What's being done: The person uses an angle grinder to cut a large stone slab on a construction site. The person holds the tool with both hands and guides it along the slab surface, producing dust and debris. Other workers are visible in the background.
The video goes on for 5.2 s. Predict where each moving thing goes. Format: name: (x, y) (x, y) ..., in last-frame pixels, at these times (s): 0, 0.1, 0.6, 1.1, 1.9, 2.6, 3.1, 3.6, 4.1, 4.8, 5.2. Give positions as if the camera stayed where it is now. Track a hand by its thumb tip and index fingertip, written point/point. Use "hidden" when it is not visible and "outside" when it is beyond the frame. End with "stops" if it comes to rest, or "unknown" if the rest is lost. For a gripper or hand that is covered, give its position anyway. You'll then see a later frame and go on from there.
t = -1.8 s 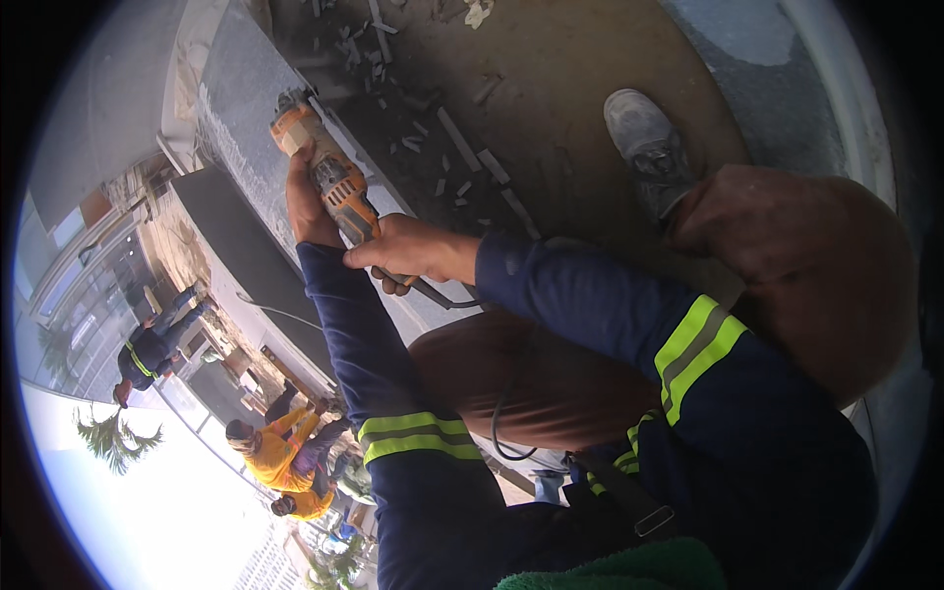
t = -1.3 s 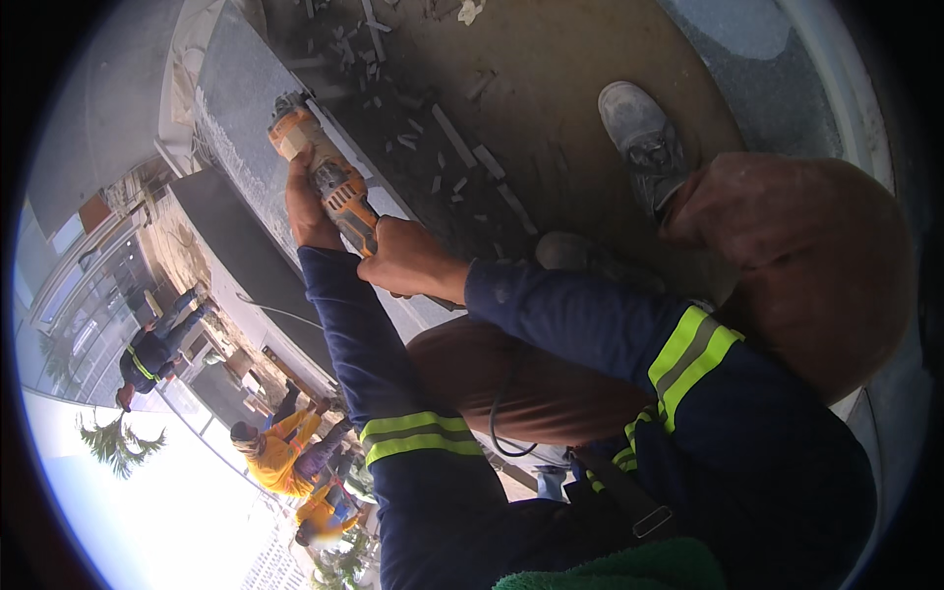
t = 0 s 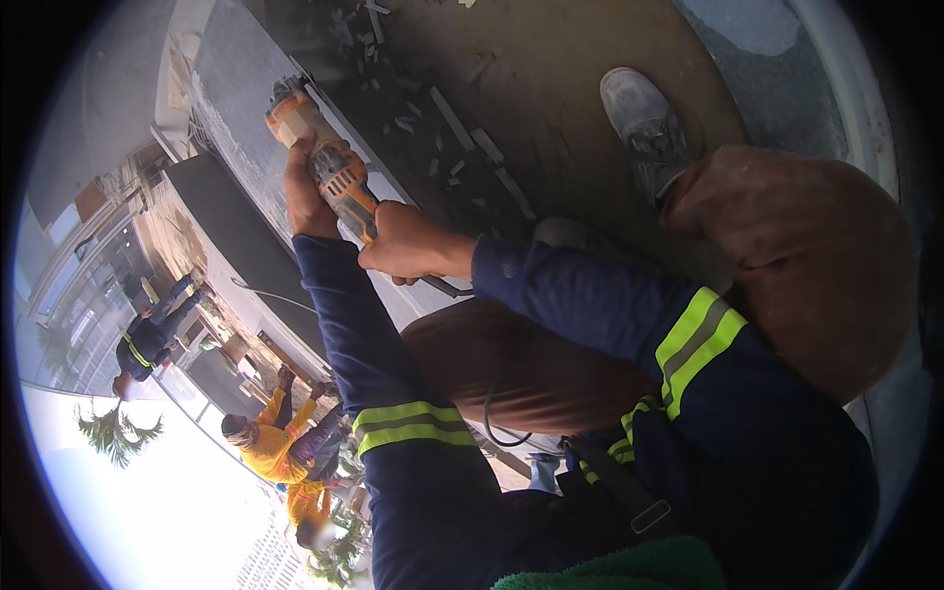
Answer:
left hand: (305, 134)/(329, 135) (305, 136)/(330, 137) (304, 136)/(327, 138) (304, 136)/(328, 136) (306, 137)/(330, 138) (308, 139)/(333, 139) (310, 142)/(335, 142) (307, 137)/(332, 134) (313, 123)/(333, 114) (312, 143)/(334, 137) (311, 146)/(336, 145)
right hand: (373, 259)/(382, 249) (374, 262)/(385, 253) (372, 259)/(384, 254) (376, 261)/(387, 259) (378, 262)/(388, 260) (378, 266)/(389, 262) (379, 269)/(390, 263) (377, 269)/(390, 264) (375, 253)/(385, 248) (376, 269)/(388, 268) (383, 276)/(396, 277)

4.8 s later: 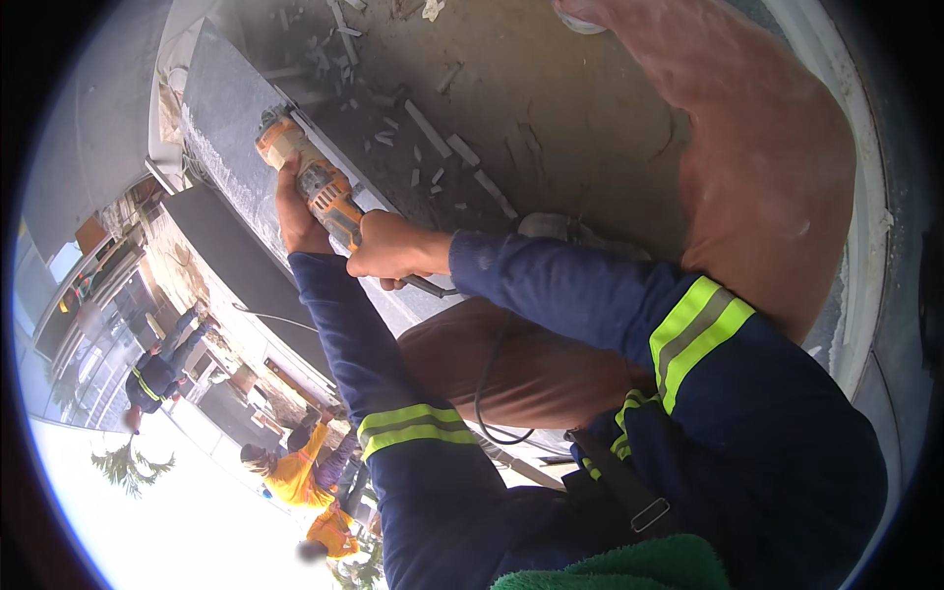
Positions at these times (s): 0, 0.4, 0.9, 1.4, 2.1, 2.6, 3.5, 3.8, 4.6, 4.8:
left hand: (295, 157)/(316, 151) (295, 160)/(318, 159) (297, 166)/(321, 164) (300, 172)/(323, 170) (294, 166)/(316, 163) (285, 158)/(312, 158) (293, 162)/(317, 162) (293, 163)/(317, 162) (296, 164)/(321, 163) (298, 171)/(322, 170)
right hand: (359, 268)/(371, 267) (367, 274)/(379, 275) (372, 283)/(384, 281) (377, 289)/(386, 286) (370, 280)/(381, 276) (356, 269)/(369, 266) (364, 276)/(377, 274) (366, 278)/(377, 274) (367, 279)/(381, 275) (374, 288)/(385, 283)

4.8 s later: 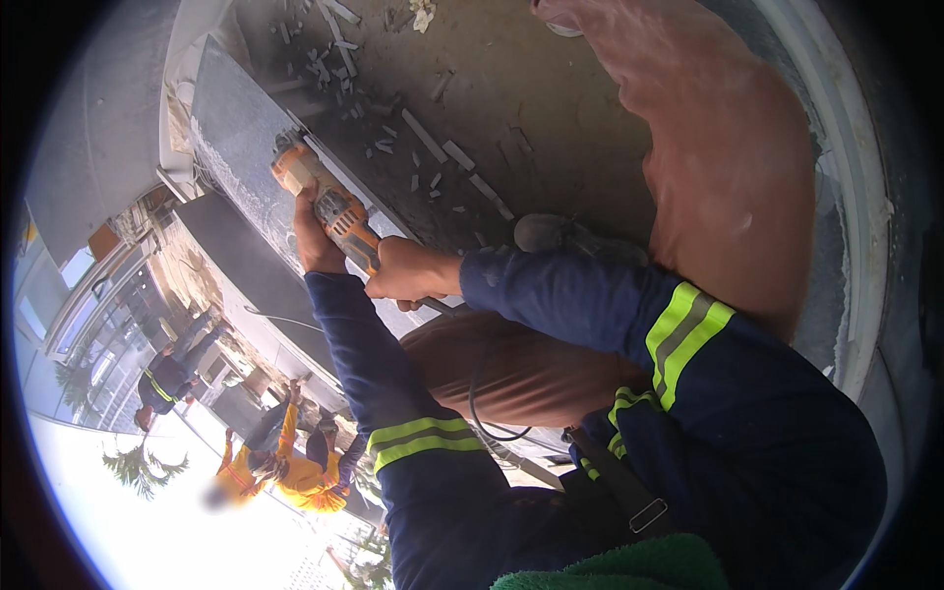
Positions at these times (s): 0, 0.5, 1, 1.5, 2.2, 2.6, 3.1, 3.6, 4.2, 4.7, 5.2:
right hand: (378, 292)/(389, 288) (379, 295)/(392, 296) (368, 283)/(378, 280) (367, 288)/(377, 284) (381, 295)/(389, 289) (381, 296)/(390, 289) (383, 296)/(398, 290) (375, 291)/(390, 288) (360, 279)/(372, 274) (368, 287)/(380, 281) (374, 297)/(387, 289)

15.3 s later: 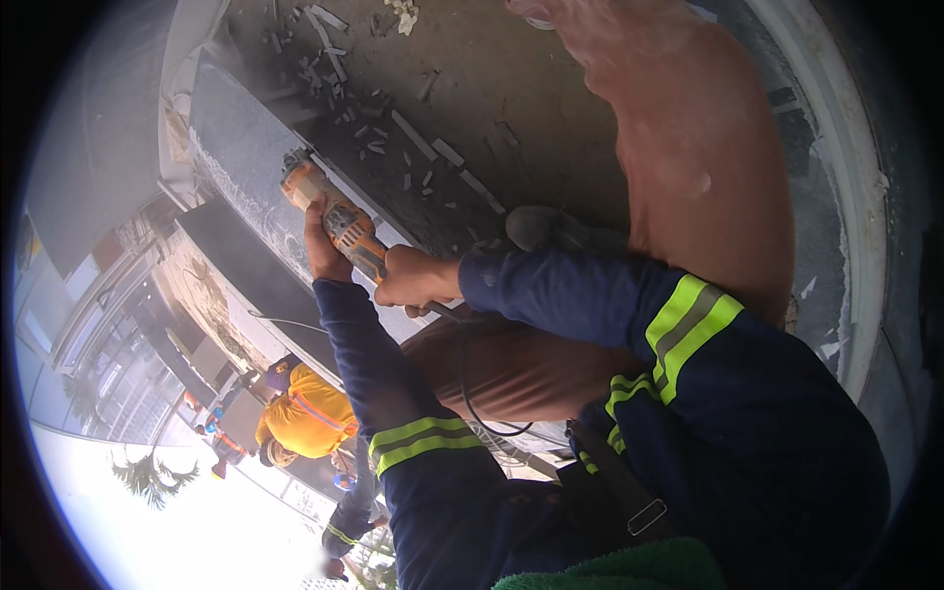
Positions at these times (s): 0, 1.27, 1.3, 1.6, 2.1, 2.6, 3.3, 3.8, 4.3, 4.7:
right hand: (384, 301)/(391, 295) (396, 309)/(405, 307) (396, 310)/(406, 308) (400, 313)/(407, 308) (391, 308)/(400, 304) (384, 300)/(392, 297) (391, 305)/(400, 302) stops

